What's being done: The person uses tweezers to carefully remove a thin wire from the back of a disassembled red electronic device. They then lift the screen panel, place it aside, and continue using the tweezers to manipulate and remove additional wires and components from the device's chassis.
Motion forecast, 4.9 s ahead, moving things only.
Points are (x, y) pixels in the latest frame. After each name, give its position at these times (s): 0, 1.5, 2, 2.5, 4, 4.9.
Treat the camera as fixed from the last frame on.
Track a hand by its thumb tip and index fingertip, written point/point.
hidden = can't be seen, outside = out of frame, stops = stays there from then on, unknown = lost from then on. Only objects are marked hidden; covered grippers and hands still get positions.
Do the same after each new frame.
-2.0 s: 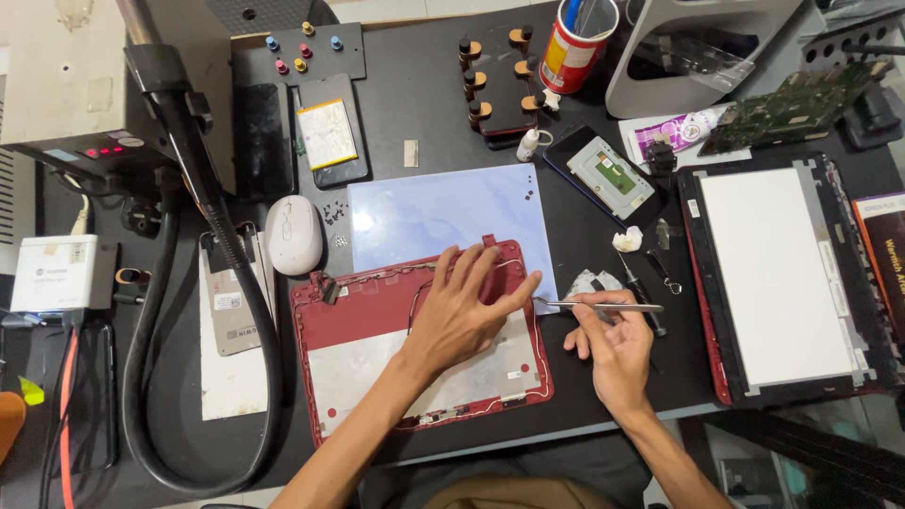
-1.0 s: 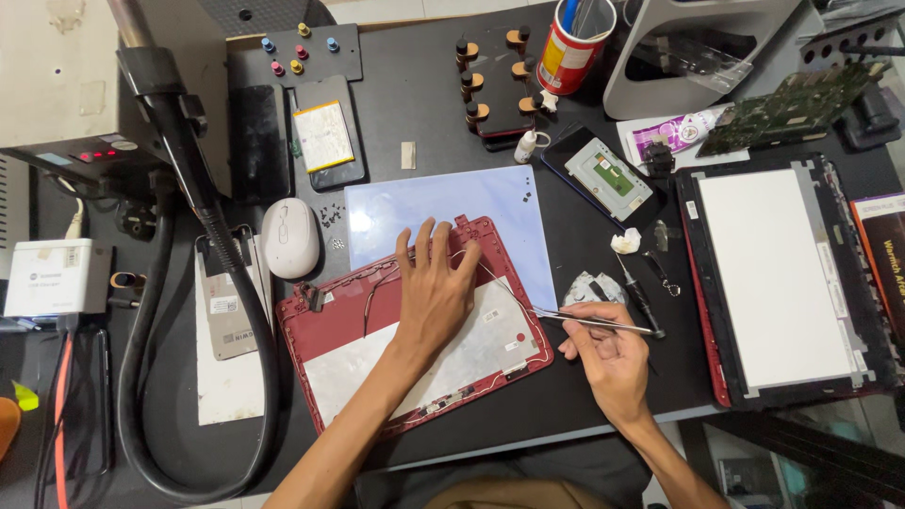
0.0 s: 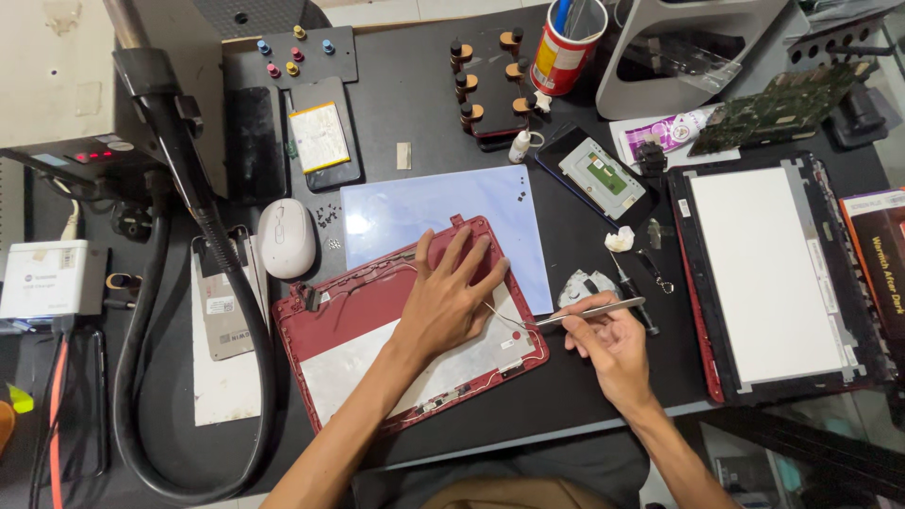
metal tweezers: (591, 312) (596, 329) (604, 297) (602, 294) (589, 323) (596, 308)
left hand: (485, 298)/(504, 260) (471, 274)/(473, 248) (486, 286)/(483, 247) (493, 288)/(482, 247) (473, 286)/(491, 259) (487, 287)/(507, 265)
right hand: (569, 322)/(571, 312) (569, 327)/(573, 313) (582, 304)/(581, 294) (580, 301)/(579, 293) (566, 318)/(565, 308) (576, 313)/(579, 303)

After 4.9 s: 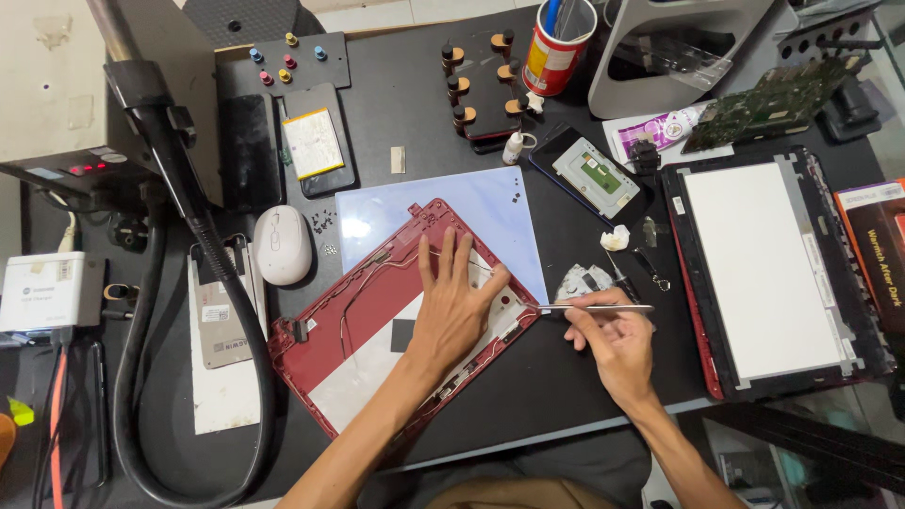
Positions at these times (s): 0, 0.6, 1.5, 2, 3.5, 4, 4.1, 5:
metal tweezers: (594, 308) (605, 305) (587, 314) (584, 313) (601, 301) (612, 320) (625, 325) (584, 325)
thin antenna wire: (375, 266) (374, 263) (375, 264) (376, 266) (383, 281) stops
left hand: (484, 289)/(504, 266) (478, 289)/(482, 263) (491, 284)/(474, 278) (489, 284)/(470, 288) (486, 278)/(472, 256) (472, 267)/(462, 244) stops
right hand: (573, 313)/(577, 303) (584, 312)/(586, 302) (567, 318)/(569, 305) (563, 317)/(564, 303) (580, 307)/(584, 297) (586, 320)/(595, 311) (597, 320)/(608, 314) (560, 327)/(566, 319)

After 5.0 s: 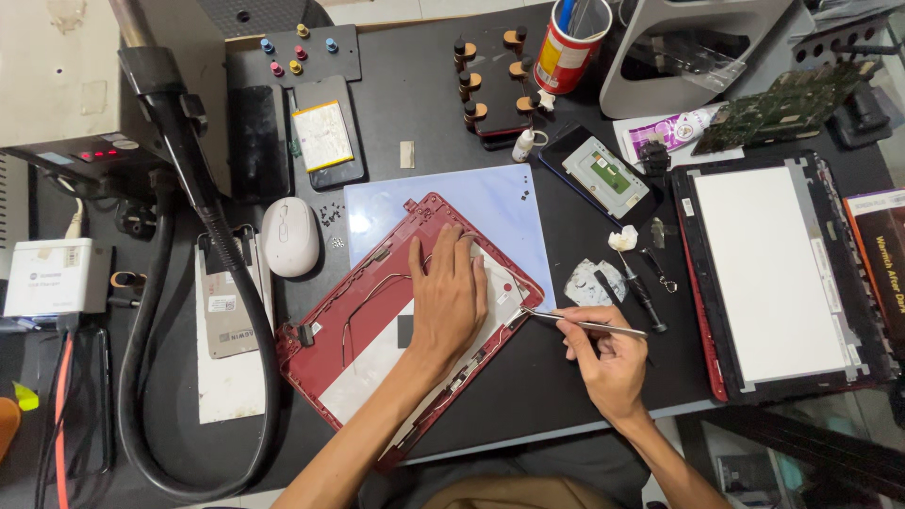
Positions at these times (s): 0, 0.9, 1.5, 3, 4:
red laptop lid: (409, 329) (405, 332) (404, 330) (404, 320) (402, 312)
metal tweezers: (588, 324) (570, 313) (565, 312) (555, 296) (567, 302)
thin antenna wire: (387, 279) (368, 286) (349, 238) stops
left hand: (478, 261)/(467, 238) (452, 245)/(430, 218) (480, 339)/(484, 303) (480, 321)/(468, 266) (464, 306)/(458, 254)
right hand: (564, 326)/(570, 317) (544, 315)/(552, 305) (541, 314)/(547, 308) (533, 297)/(539, 289) (550, 307)/(555, 302)

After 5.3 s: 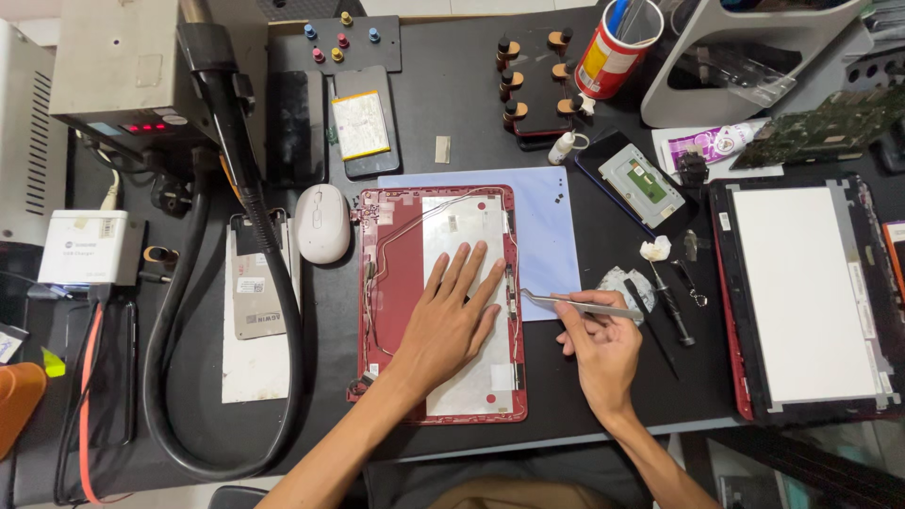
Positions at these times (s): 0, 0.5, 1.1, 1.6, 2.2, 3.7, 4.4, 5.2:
red laptop lid: (440, 303) (440, 303) (441, 304) (438, 305) (439, 304) (450, 294) (431, 309) (397, 298)
metal tweezers: (584, 305) (583, 308) (583, 314) (581, 316) (608, 307) (607, 326) (594, 357) (435, 299)
left hand: (496, 309)/(499, 259) (495, 308)/(498, 259) (493, 312)/(514, 276) (494, 315)/(510, 281) (493, 314)/(512, 280) (493, 310)/(506, 269) (381, 316)/(388, 284) (351, 325)/(351, 299)
right hand: (561, 310)/(572, 302) (560, 310)/(570, 305) (560, 318)/(571, 314) (562, 322)/(572, 317) (590, 313)/(603, 306) (583, 328)/(596, 320) (570, 362)/(580, 351) (420, 307)/(423, 295)

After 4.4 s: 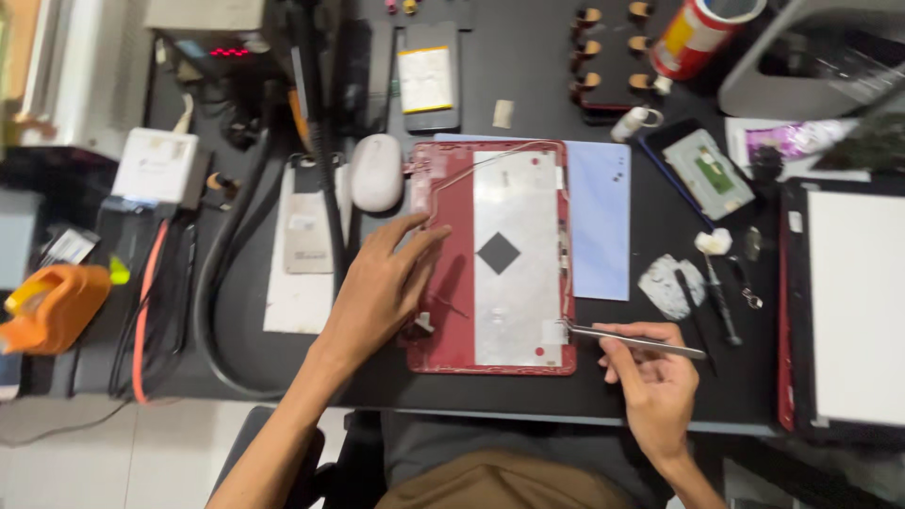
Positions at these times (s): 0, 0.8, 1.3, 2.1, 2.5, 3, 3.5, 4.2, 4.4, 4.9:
red laptop lid: (489, 254) (414, 242) (429, 226) (429, 229) (424, 223) (421, 233) (419, 238) (247, 305) stops
metal tweezers: (636, 341) (485, 257) (472, 219) (477, 219) (472, 241) (480, 241) (460, 242) (314, 227) (242, 210) (164, 233)
left hand: (431, 264)/(443, 233) (398, 271)/(401, 246) (423, 287)/(437, 251) (413, 232)/(408, 231) (407, 226)/(406, 229) (399, 225)/(408, 235) (390, 266)/(396, 263) (163, 263)/(172, 247) (153, 258)/(162, 242) (106, 271)/(112, 259)
right hand: (610, 343)/(622, 333) (468, 263)/(473, 252) (455, 223)/(464, 217) (463, 225)/(467, 217) (457, 249)/(459, 239) (466, 248)/(469, 240) (447, 251)/(449, 242) (329, 239)/(327, 235) (236, 222)/(249, 211) (177, 231)/(171, 226)

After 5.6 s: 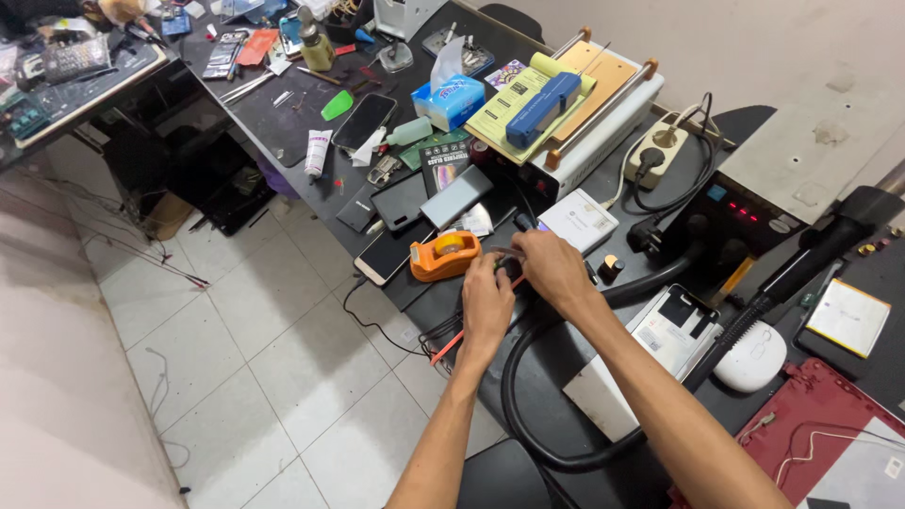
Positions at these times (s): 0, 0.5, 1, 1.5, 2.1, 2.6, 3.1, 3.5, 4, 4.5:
red laptop lid: (803, 467) (803, 467) (803, 467) (803, 467) outside outside outside outside outside outside
metal tweezers: (512, 252) (610, 233) (599, 247) (717, 330) outside outside outside (789, 495) (783, 493) (800, 508)
left hand: (503, 269)/(500, 254) (503, 276)/(507, 254) (508, 276)/(507, 250) (540, 288)/(546, 267) outside/(686, 441) (668, 459)/(727, 444) (687, 431)/(691, 419) (686, 426)/(691, 414) (690, 427)/(699, 415) (695, 431)/(704, 419)
right hand: (528, 254)/(519, 250) (607, 240)/(606, 235) (610, 259)/(608, 249) (708, 341)/(701, 318) outside outside outside/(800, 499) (779, 492)/(786, 487) (770, 491)/(778, 485) (793, 503)/(795, 501)

